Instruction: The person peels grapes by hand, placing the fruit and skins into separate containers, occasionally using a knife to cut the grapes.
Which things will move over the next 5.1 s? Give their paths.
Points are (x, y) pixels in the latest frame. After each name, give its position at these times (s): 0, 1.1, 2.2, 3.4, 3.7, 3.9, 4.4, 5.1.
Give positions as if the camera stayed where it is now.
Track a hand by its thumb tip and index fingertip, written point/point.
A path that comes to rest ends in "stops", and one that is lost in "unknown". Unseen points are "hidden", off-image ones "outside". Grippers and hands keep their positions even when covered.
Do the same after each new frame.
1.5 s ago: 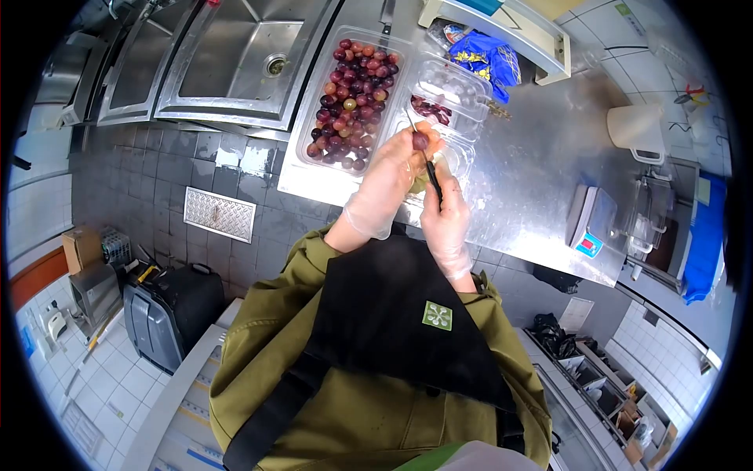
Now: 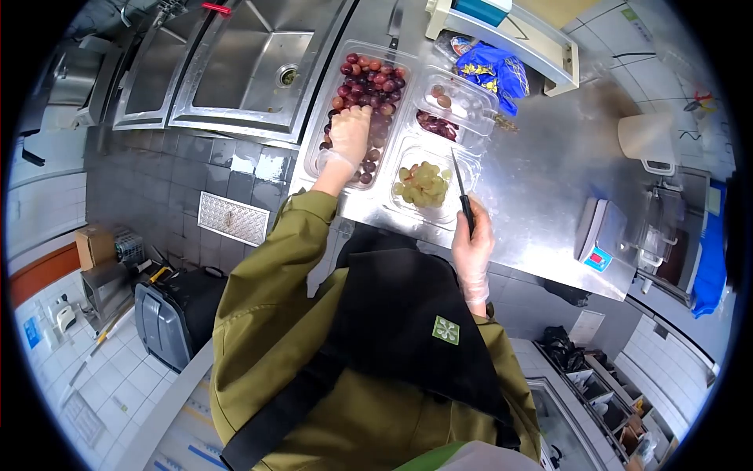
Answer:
small black-handled paring knife: (461, 192) (450, 183) (439, 172) (502, 188) (483, 177) (467, 171) (461, 174) (453, 165)
yellow-green grape: hidden (448, 166) (432, 161) (463, 101) stops
red grape: hidden hidden hidden hidden (374, 116) (390, 119) (452, 158) (461, 168)
left hand: (359, 123)/(363, 114) (438, 165)/(455, 142) (422, 153)/(438, 148) (376, 118)/(378, 109) (371, 135)/(375, 121) (394, 129)/(392, 114) (441, 151)/(462, 138) (451, 157)/(479, 152)
right hand: (462, 216)/(470, 199) (456, 218)/(470, 191) (448, 205)/(449, 166) (495, 206)/(512, 183) (478, 199)/(492, 172) (465, 199)/(479, 169) (463, 209)/(477, 177) (450, 206)/(466, 171)

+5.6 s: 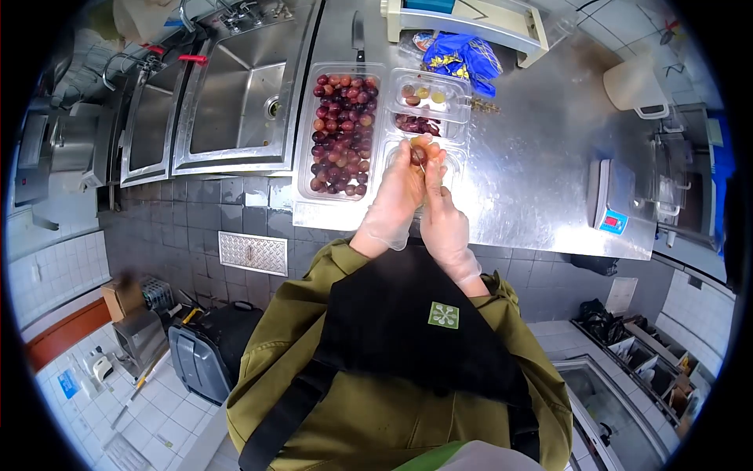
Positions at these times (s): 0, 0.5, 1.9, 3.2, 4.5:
small black-handled paring knife: (424, 174) (429, 164) (432, 155) (429, 156) (512, 165)
red grape: (418, 155) (402, 106) (405, 92) stops
red grape: hidden hidden (425, 152) (432, 157) (441, 92)
left hand: (410, 148)/(429, 139) (402, 106)/(404, 90) (405, 146)/(427, 132) (419, 151)/(436, 139) (347, 111)/(345, 113)
right hand: (434, 205)/(434, 163) (443, 192)/(445, 158) (443, 198)/(445, 164) (445, 197)/(446, 155) (506, 191)/(520, 164)

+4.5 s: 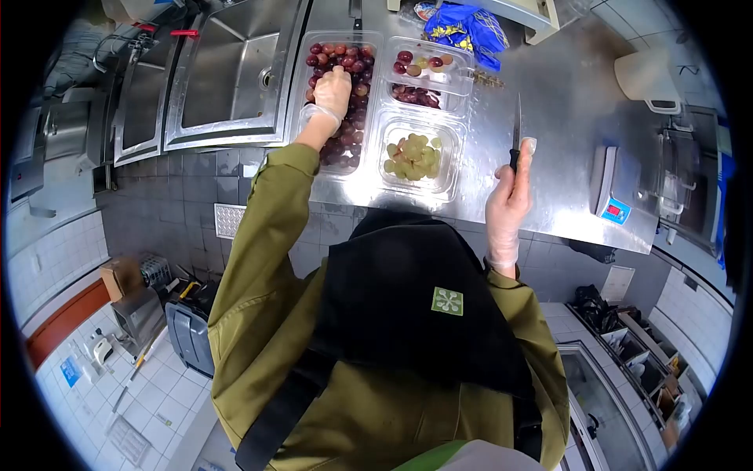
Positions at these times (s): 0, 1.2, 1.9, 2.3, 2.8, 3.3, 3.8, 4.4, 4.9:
small black-handled paring knife: (515, 144) (446, 149) (438, 149) (430, 141) (470, 145) (466, 145) (442, 145) (431, 153) (438, 145)
red grape: hidden (435, 139) (430, 136) (424, 127) (437, 59) (442, 64) stops
red grape: hidden hidden hidden hidden hidden hidden (350, 93) (414, 123) (441, 139)
left hand: (342, 81)/(340, 82) (416, 125)/(455, 108) (421, 122)/(454, 110) (416, 117)/(424, 96) (457, 77)/(464, 57) (353, 110)/(349, 94) (360, 99)/(357, 89) (387, 124)/(426, 104) (424, 132)/(443, 113)
right hand: (507, 170)/(524, 143) (452, 186)/(462, 148) (443, 183)/(449, 140) (439, 172)/(442, 133) (468, 178)/(482, 143) (465, 177)/(476, 142) (446, 178)/(455, 142) (436, 186)/(448, 145) (444, 181)/(458, 143)

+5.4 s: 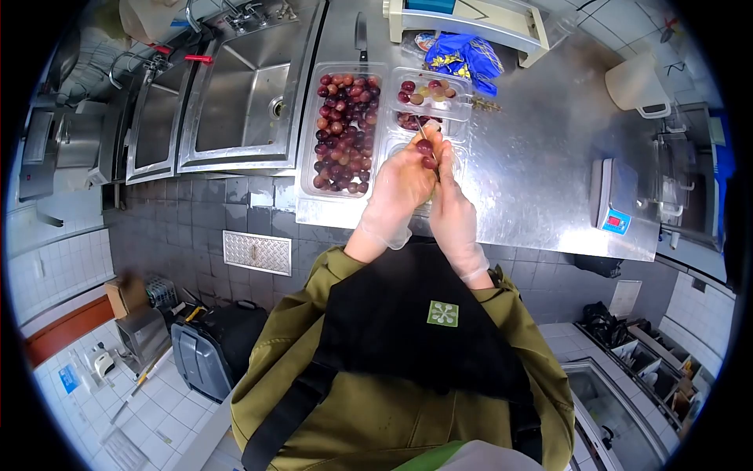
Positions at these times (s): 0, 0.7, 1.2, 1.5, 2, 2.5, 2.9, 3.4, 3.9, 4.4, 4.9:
small black-handled paring knife: (431, 153) (461, 162) (462, 163) (445, 156) (456, 161) (471, 150) (458, 152) (453, 157) (439, 156) (460, 172) (479, 164)
red grape: (426, 152) (417, 92) (420, 98) (420, 98) hidden hidden hidden hidden hidden hidden hidden
olive-green grape: hidden hidden hidden (371, 118) (423, 72) (446, 108) (451, 127) (449, 143) (434, 144) (428, 85) hidden
left hand: (418, 143)/(431, 130) (429, 91)/(427, 78) (366, 121)/(372, 108) (369, 122)/(372, 112) (426, 82)/(422, 67) (442, 113)/(452, 97) (437, 123)/(458, 112) (431, 132)/(455, 129) (417, 125)/(433, 127) (430, 77)/(436, 79) (372, 103)/(375, 89)
right hand: (440, 187)/(450, 146) (467, 187)/(474, 154) (467, 186)/(473, 153) (455, 188)/(457, 155) (464, 191)/(468, 159) (474, 183)/(485, 146) (465, 188)/(475, 150) (458, 183)/(464, 143) (452, 190)/(451, 149) (472, 207)/(463, 174) (485, 198)/(484, 165)

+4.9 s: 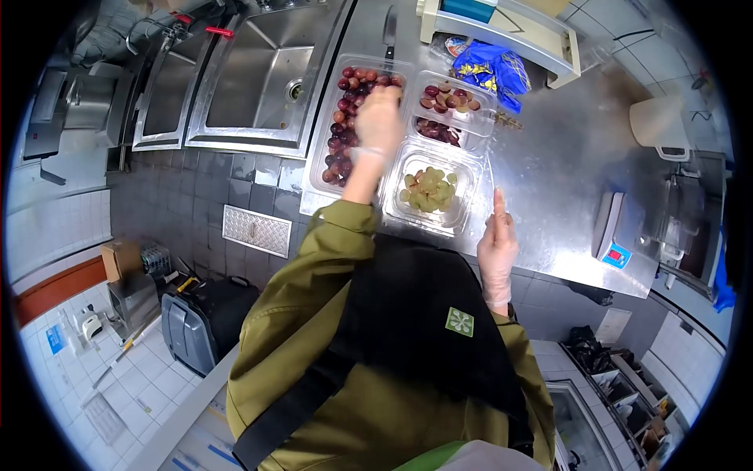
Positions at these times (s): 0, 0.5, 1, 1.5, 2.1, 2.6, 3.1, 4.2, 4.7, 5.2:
small black-handled paring knife: (494, 186) (467, 178) (459, 176) (461, 177) (458, 175) (462, 179) (478, 181) (467, 180) (468, 181) (461, 177)
dark purple grape: hidden (398, 124) (451, 165) (454, 167) (460, 165) (454, 162) (486, 118) (475, 115) stops
reddish-brown grape: hidden hidden hidden hidden hidden hidden hidden (434, 143) (460, 164) (459, 175)
left hand: (393, 105)/(399, 91) (401, 135)/(400, 111) (441, 168)/(454, 148) (449, 168)/(458, 150) (454, 164)/(467, 150) (455, 158)/(467, 138) (485, 130)/(497, 129) (434, 158)/(438, 128) (447, 164)/(468, 136) (454, 180)/(473, 149)
right hand: (494, 220)/(499, 190) (469, 213)/(473, 183) (464, 216)/(467, 184) (460, 219)/(470, 184) (456, 220)/(467, 187) (462, 212)/(469, 172) (479, 220)/(487, 188) (466, 223)/(475, 188) (466, 225)/(477, 193) (461, 219)/(466, 189)

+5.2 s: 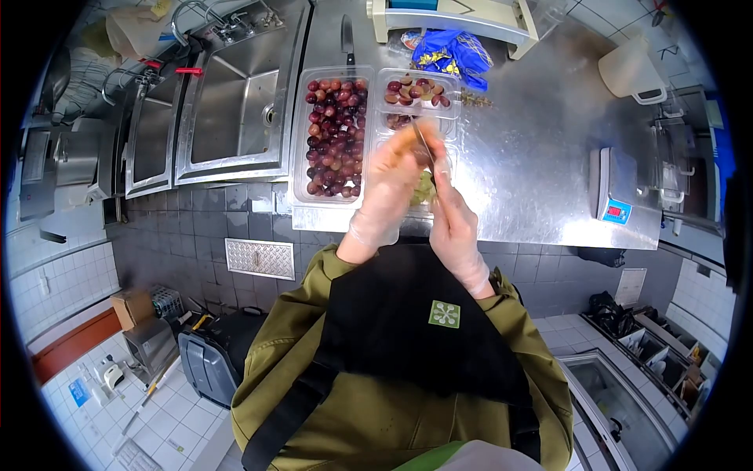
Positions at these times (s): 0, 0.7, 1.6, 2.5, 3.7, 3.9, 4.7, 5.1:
small black-handled paring knife: (427, 157) (414, 168) (482, 187) stops
reddish-brown grape: (421, 153) (406, 150) (438, 170) (438, 178) (433, 175) (427, 167) (435, 178) (432, 172)
left hand: (415, 158)/(432, 126) (388, 132)/(407, 128) (452, 180)/(442, 171) (440, 184)/(443, 169) (432, 165)/(429, 164) (424, 152)/(419, 152) (437, 180)/(441, 173) (426, 172)/(427, 173)
right hand: (439, 199)/(435, 167) (436, 216)/(423, 181) (459, 155)/(430, 145) (458, 175)/(438, 162) (441, 160)/(425, 153) (441, 163)/(425, 154) (432, 185)/(435, 169) (433, 187)/(435, 175)

